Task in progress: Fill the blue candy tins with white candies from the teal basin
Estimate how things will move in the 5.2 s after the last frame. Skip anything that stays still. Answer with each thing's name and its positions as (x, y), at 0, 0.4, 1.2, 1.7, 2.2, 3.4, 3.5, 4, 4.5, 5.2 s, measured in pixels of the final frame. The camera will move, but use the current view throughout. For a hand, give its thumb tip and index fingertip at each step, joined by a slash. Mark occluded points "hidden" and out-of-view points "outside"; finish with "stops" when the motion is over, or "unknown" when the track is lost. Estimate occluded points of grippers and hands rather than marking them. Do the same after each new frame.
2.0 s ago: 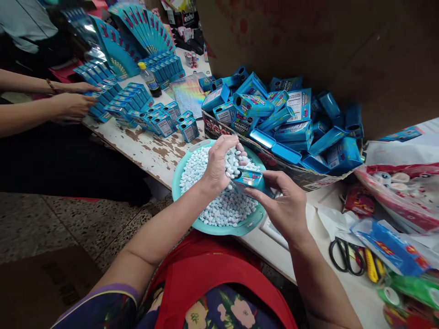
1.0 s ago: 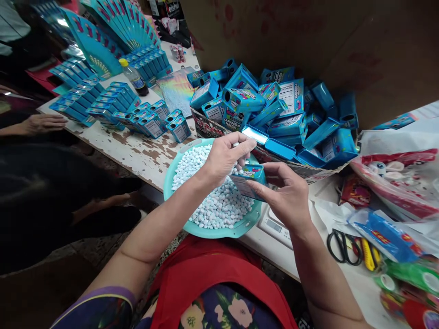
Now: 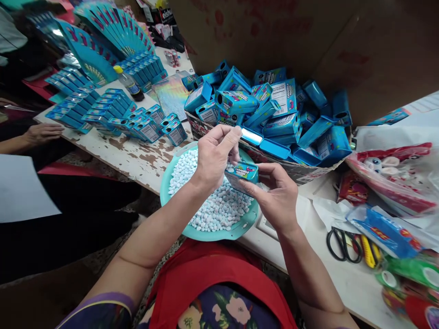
blue candy tin: (242, 176) (247, 186) (312, 204) (306, 208) stops
blue candy tin: (316, 131) (316, 131) (316, 131) (316, 131) (358, 121) (337, 268) (336, 280) (316, 269) (261, 194) (235, 181)
handful of white candies: hidden hidden hidden hidden hidden (199, 167) (197, 170) (205, 173) (205, 161) (222, 158)
left hand: (245, 126)/(240, 139) (264, 145)/(255, 152) (232, 179)/(228, 168) (233, 179)/(229, 174) unknown
right hand: (240, 182)/(251, 170) (247, 188)/(258, 176) (310, 212)/(326, 206) (325, 159)/(339, 142) (349, 127)/(360, 117) unknown

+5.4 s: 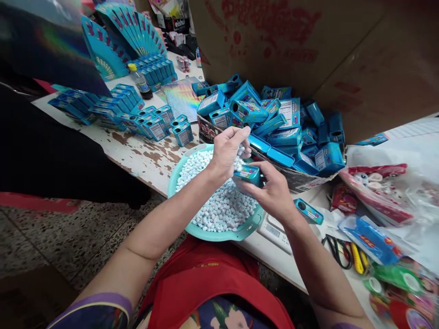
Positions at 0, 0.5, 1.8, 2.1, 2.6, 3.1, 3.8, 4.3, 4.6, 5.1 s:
blue candy tin: (248, 178) (251, 178) (283, 184) (259, 184) (252, 181) (255, 179) (255, 177) (257, 180) (275, 191) (352, 275)
handful of white candies: hidden hidden (234, 170) (234, 160) (237, 163) (241, 164) (242, 164) hidden hidden hidden
left hand: (255, 125)/(244, 139) (253, 125)/(247, 139) (242, 170)/(235, 174) (240, 135)/(239, 148) (246, 131)/(238, 149) (254, 133)/(249, 142) (254, 136)/(250, 142) (258, 131)/(254, 139) (242, 166)/(239, 171) (238, 173)/(232, 178)
right hand: (244, 178)/(249, 166) (245, 178)/(249, 166) (274, 192)/(282, 177) (252, 190)/(256, 175) (246, 187)/(249, 172) (249, 186)/(252, 172) (249, 182)/(253, 168) (251, 187)/(256, 171) (267, 200)/(276, 182) (345, 278)/(364, 279)

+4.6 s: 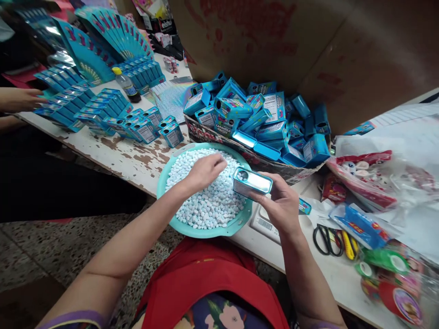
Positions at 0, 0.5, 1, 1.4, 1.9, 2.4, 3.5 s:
blue candy tin: (304, 207) (304, 207) (304, 207) (292, 206) (253, 188) (266, 189) (161, 144)
blue candy tin: (252, 184) (340, 263) (349, 262) stops
handful of white candies: hidden hidden (209, 165) (226, 172) (246, 170) (235, 161) hidden
left hand: (229, 163)/(226, 168) (227, 170)/(221, 176) (210, 152)/(213, 154) (233, 143)/(229, 162) (260, 138)/(248, 155) (248, 139)/(238, 154) (217, 178)/(215, 178)
right hand: (252, 194)/(260, 176) (336, 266)/(354, 266) (309, 224)/(332, 216) (283, 207)/(297, 196) (248, 193)/(254, 178) (265, 196)/(274, 182) (314, 224)/(322, 218)

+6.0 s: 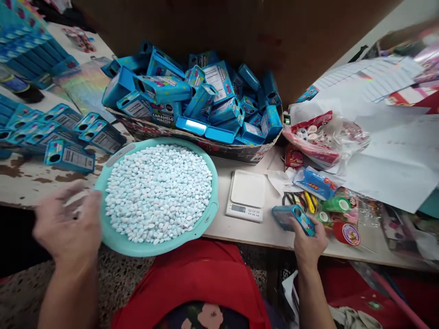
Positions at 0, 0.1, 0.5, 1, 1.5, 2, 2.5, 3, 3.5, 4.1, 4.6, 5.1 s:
blue candy tin: (294, 219) (291, 207) (259, 182) (259, 182) (260, 183) (220, 194) (212, 193) (258, 185) stops
blue candy tin: (220, 135) (220, 135) (220, 135) (220, 135) (220, 135) (220, 135) (220, 135) (220, 135) (220, 135) (353, 163) (297, 220) (296, 219)
handful of white candies: hidden hidden hidden hidden (151, 175) (160, 178) (186, 184) hidden hidden hidden hidden hidden
right hand: (292, 215)/(304, 215) (285, 206)/(298, 203) (278, 188)/(284, 174) (287, 201)/(291, 196) (262, 189)/(270, 178) (223, 204)/(231, 187) (206, 203)/(213, 186) (258, 190)/(265, 181) (218, 150)/(226, 131) (345, 177)/(350, 161) (293, 227)/(303, 222) (287, 224)/(303, 225)

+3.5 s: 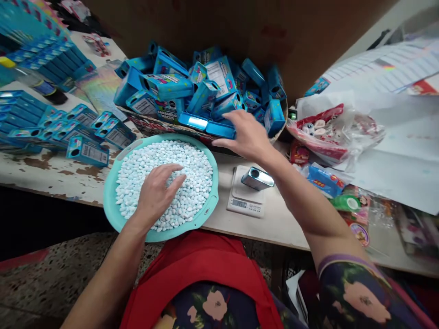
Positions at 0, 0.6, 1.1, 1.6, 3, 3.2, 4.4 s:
blue candy tin: (257, 179) (257, 179) (257, 179) (257, 179) (257, 179) (257, 179) (257, 207)
blue candy tin: (220, 130) (354, 159) (299, 218) (299, 218) (298, 218) (301, 216) (292, 220)
left hand: (183, 177)/(184, 171) (183, 182)/(183, 175) (180, 180)/(180, 177) (196, 168)/(195, 168) (256, 167)/(257, 170) (245, 169)/(244, 171) (248, 214)/(249, 197)
right hand: (218, 145)/(227, 128) (347, 173)/(353, 156) (295, 225)/(306, 221) (289, 222)/(306, 224) (290, 221)/(305, 224) (292, 221)/(307, 225) (269, 229)/(303, 217)

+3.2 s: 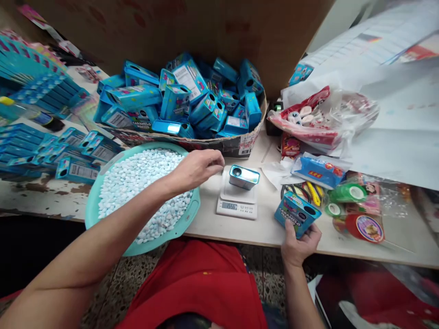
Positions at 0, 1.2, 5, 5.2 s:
blue candy tin: (244, 177) (234, 208) (51, 187) (51, 187)
blue candy tin: (297, 214) (276, 219) hidden (156, 195)
handful of white candies: hidden hidden (125, 188) (104, 183)
left hand: (220, 168)/(221, 171) (221, 217)/(223, 198) (116, 169)/(123, 173) (89, 158)/(101, 164)
right hand: (287, 221)/(306, 223) (251, 232)/(288, 215) unknown

